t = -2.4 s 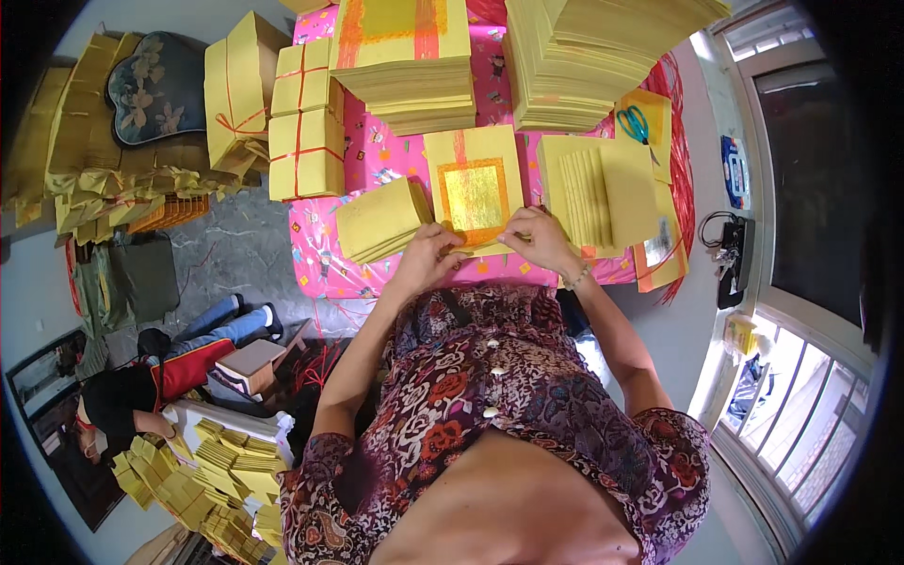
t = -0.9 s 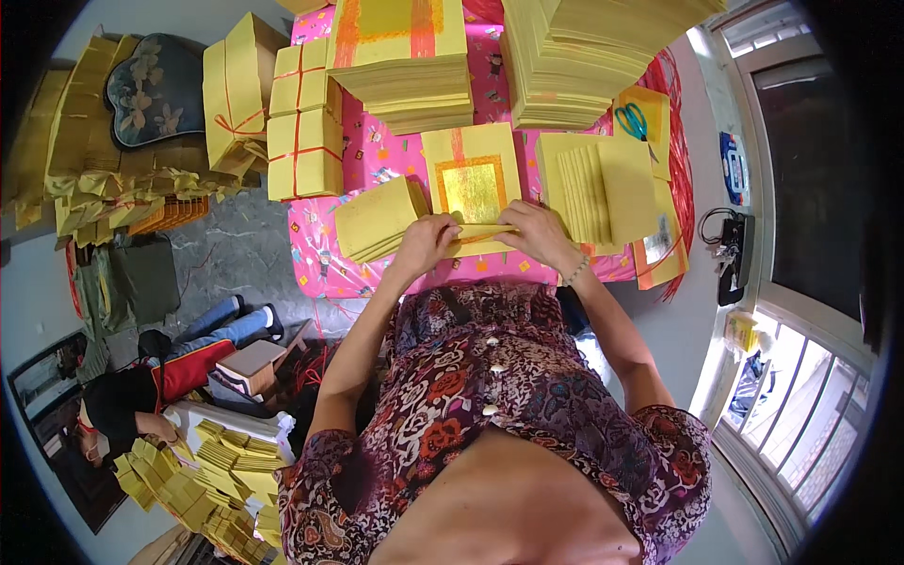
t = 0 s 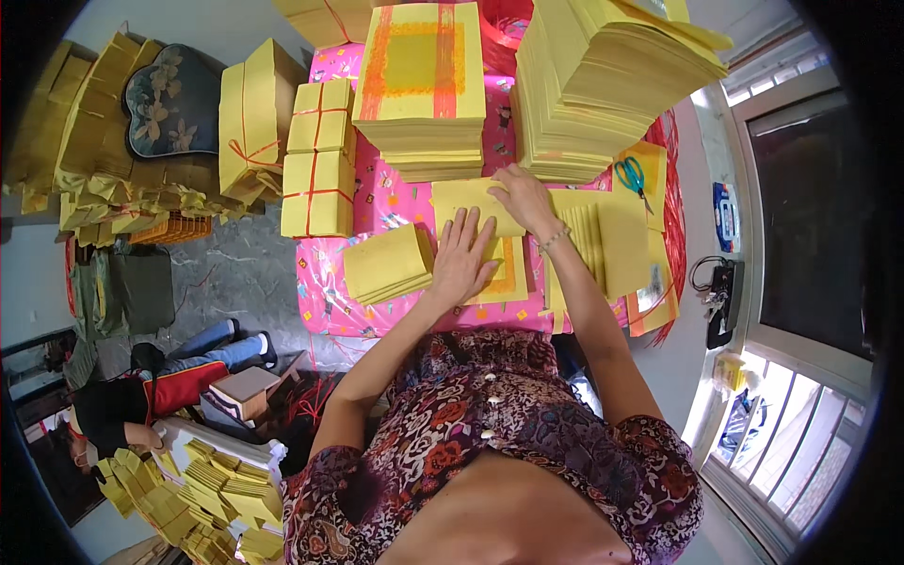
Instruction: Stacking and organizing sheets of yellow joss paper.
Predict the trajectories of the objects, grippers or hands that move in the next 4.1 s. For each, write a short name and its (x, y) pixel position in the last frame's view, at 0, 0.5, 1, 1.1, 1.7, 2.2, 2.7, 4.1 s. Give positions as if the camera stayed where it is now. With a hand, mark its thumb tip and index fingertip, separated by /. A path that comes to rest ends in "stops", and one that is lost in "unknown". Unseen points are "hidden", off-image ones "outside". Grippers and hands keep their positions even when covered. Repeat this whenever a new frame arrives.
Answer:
yellow joss paper sheets with gold foil: (477, 206) (475, 208) (474, 208) (474, 207) (475, 208) (476, 208) (475, 209) (389, 235)
right hand: (490, 191)/(497, 181) (480, 192)/(481, 179) (477, 195)/(480, 178) (475, 196)/(478, 178) (506, 220)/(514, 212) (492, 234)/(498, 231) (491, 237)/(500, 232) (429, 258)/(418, 245)

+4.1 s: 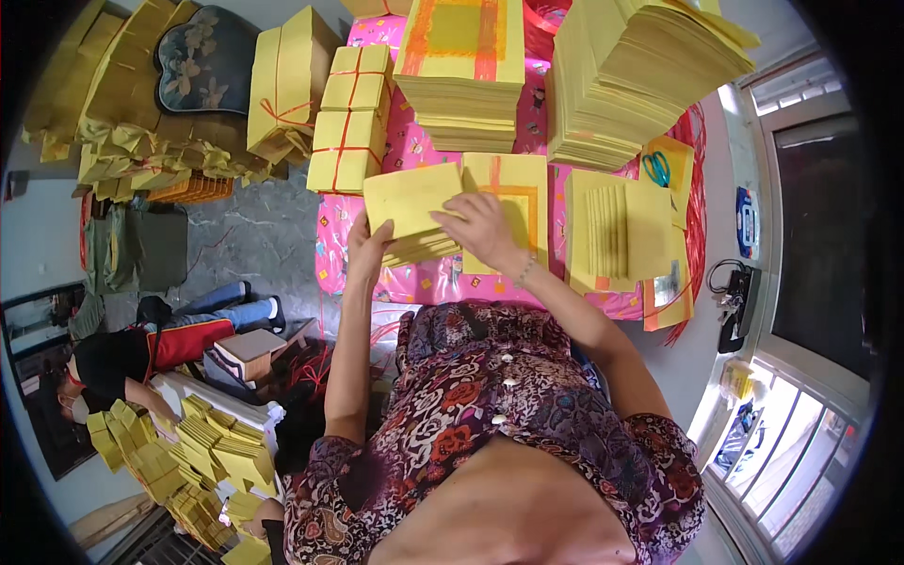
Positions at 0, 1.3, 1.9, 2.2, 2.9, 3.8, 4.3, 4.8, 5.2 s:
yellow joss paper sheets with gold foil: (414, 199) (412, 218) stops
left hand: (391, 220)/(384, 199) (405, 235)/(407, 221) (489, 282)/(492, 264) (489, 273)/(487, 262) (488, 264)/(486, 260) (488, 261)/(483, 259) (489, 266)/(486, 259) (490, 276)/(488, 254) (490, 266)/(487, 256)
right hand: (452, 226)/(442, 210) (520, 282)/(521, 252) (523, 281)/(525, 256) (521, 273)/(528, 263) (520, 263)/(528, 261) stops

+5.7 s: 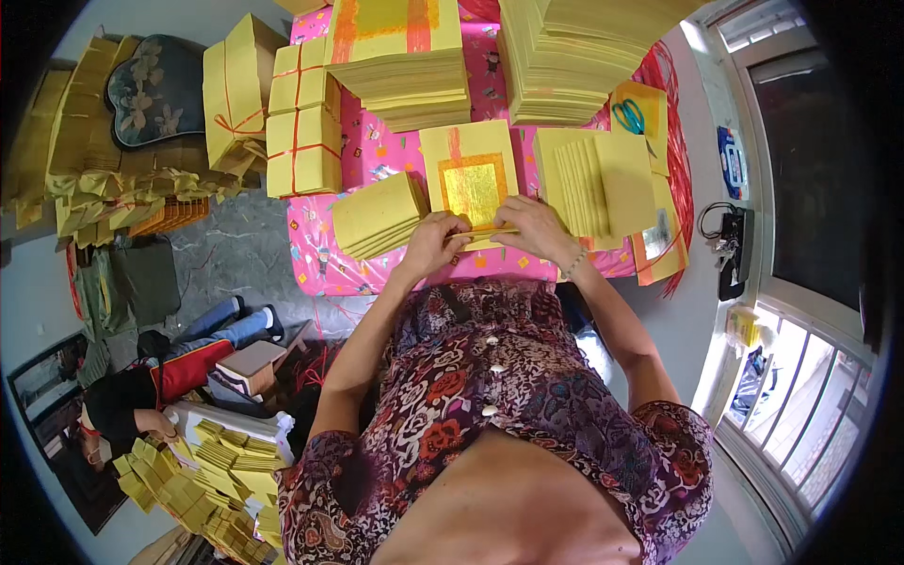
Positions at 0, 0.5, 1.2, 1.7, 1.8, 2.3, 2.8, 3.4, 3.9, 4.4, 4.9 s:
yellow joss paper sheets with gold foil: (470, 181) (469, 176) (467, 151) (467, 154) (467, 154) (463, 154) (467, 155) (470, 154) (468, 150) (463, 143) (373, 198)
left hand: (466, 242)/(463, 231) (464, 236)/(462, 223) (492, 206)/(487, 158) unknown
right hand: (497, 243)/(504, 225) (500, 218)/(501, 209) (484, 133)/(488, 124) (473, 139)/(471, 125) (470, 140)/(468, 126) (467, 142)/(461, 127) (495, 166)/(500, 158) (493, 179)/(498, 172) (490, 182)/(487, 165) (492, 166)/(490, 146) (406, 210)/(404, 187)

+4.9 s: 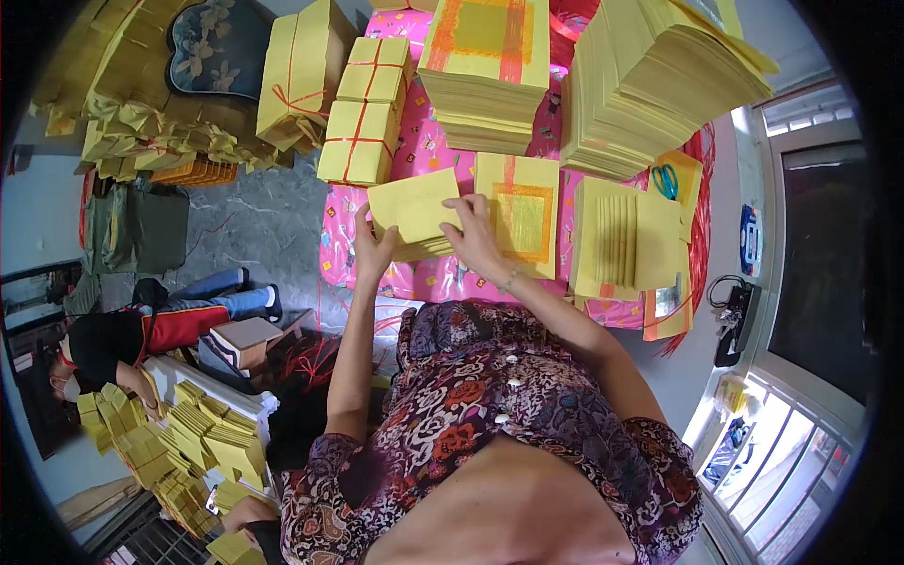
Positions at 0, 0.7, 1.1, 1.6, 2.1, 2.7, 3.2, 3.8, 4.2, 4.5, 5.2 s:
yellow joss paper sheets with gold foil: (415, 205) (417, 224) (421, 215) stops
yellow joss paper sheets with gold foil: (517, 215) (517, 215) (517, 215) (517, 215) (537, 219) (540, 220) (549, 229) (567, 221) (528, 187) (522, 181) (527, 175)
left hand: (394, 229)/(371, 203) (395, 241)/(374, 212) (394, 237)/(405, 221) (444, 235)/(447, 220) (488, 274)/(489, 261) (487, 266)/(485, 264) (483, 261)/(480, 259) (503, 267)/(504, 246) (528, 252)/(533, 209) (532, 240)/(535, 196) (528, 239)/(529, 196)
right hand: (445, 223)/(448, 201) (445, 242)/(447, 232) (504, 245)/(509, 230) (529, 282)/(531, 261) (529, 273)/(534, 269) (527, 270)/(532, 267) (523, 266)/(528, 264) (532, 235)/(537, 232) (537, 173)/(542, 172) (533, 162)/(536, 160) (514, 167)/(517, 157)

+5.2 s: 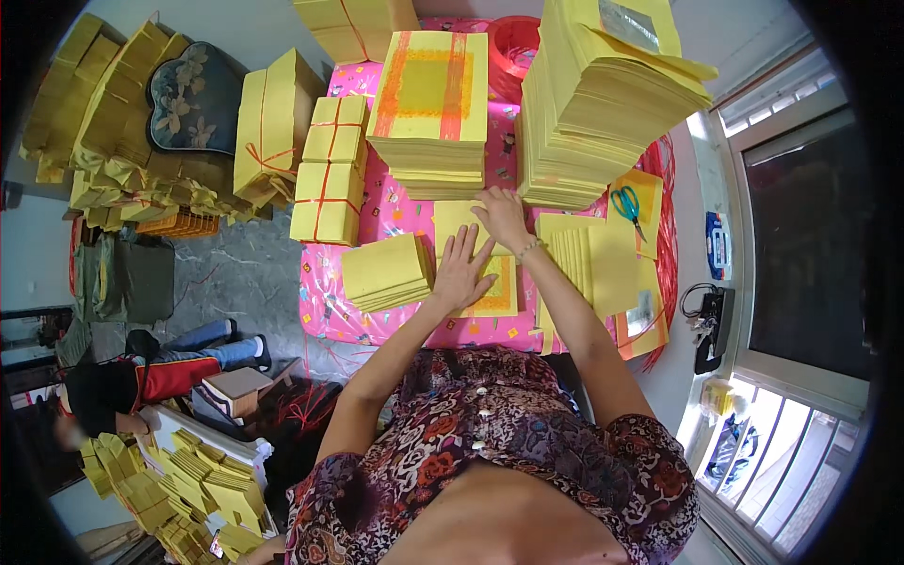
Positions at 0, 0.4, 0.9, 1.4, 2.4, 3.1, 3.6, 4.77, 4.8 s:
yellow joss paper sheets with gold foil: (473, 226) (472, 226) (473, 229) (474, 228) (473, 225) (464, 218) (383, 256) (390, 265) (389, 266)
left hand: (494, 278)/(491, 237) (494, 278)/(491, 238) (496, 282)/(489, 239) (496, 283)/(491, 237) (474, 268)/(470, 235) (438, 234)/(422, 208) (362, 279)/(346, 261) (384, 282)/(388, 270) (382, 281)/(387, 269)
right hand: (475, 209)/(477, 199) (473, 212)/(477, 201) (493, 237)/(500, 229) (499, 251)/(504, 249) (487, 258)/(492, 238) (491, 241)/(500, 220) (409, 270)/(411, 249) (493, 307)/(493, 290) (496, 312)/(495, 293)

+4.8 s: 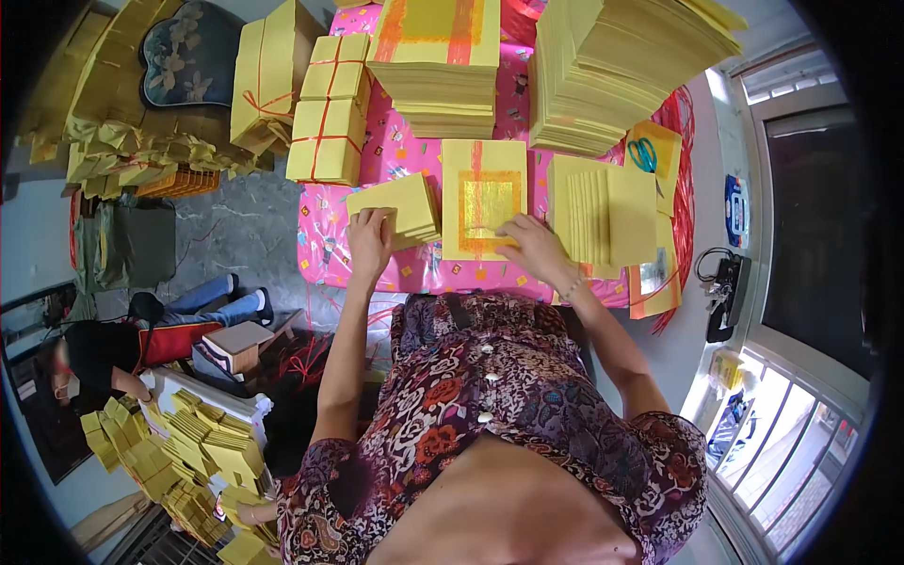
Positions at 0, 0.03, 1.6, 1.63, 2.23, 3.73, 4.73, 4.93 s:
yellow joss paper sheets with gold foil: (484, 199) (484, 199) (504, 206) stops
left hand: (385, 224)/(389, 212) (383, 223)/(388, 210) (461, 249)/(462, 245) (461, 249)/(462, 245) (463, 260)/(465, 243) (462, 258)/(461, 243) stops

